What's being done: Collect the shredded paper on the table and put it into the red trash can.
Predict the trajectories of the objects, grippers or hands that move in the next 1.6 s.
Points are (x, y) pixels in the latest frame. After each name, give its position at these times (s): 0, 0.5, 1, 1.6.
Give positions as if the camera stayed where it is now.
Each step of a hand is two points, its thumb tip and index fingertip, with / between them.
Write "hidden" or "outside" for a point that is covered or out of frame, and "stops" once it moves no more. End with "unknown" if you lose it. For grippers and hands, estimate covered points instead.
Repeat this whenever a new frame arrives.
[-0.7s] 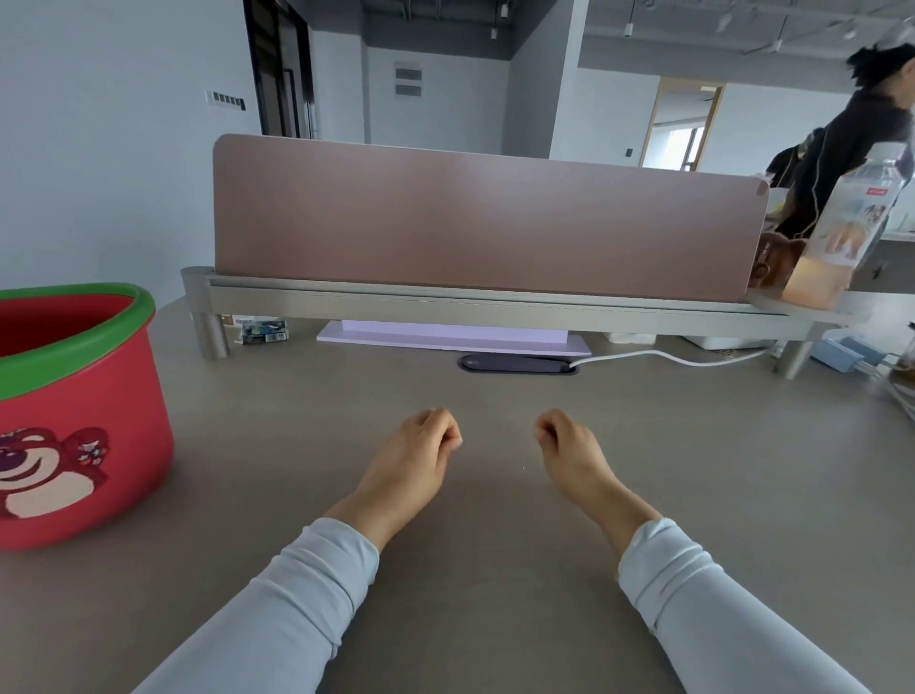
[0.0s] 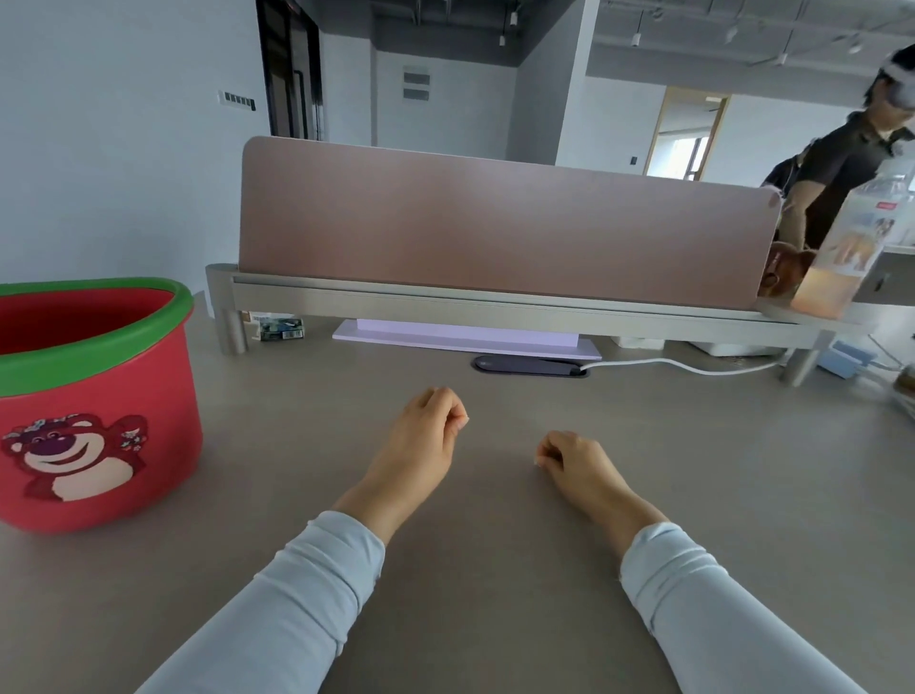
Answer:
left hand: (452, 415)/(454, 421) (451, 418)/(451, 425) (236, 277)/(239, 284) outside
right hand: (543, 458)/(540, 465) (546, 458)/(538, 464) (331, 270)/(323, 279) (98, 276)/(49, 279)

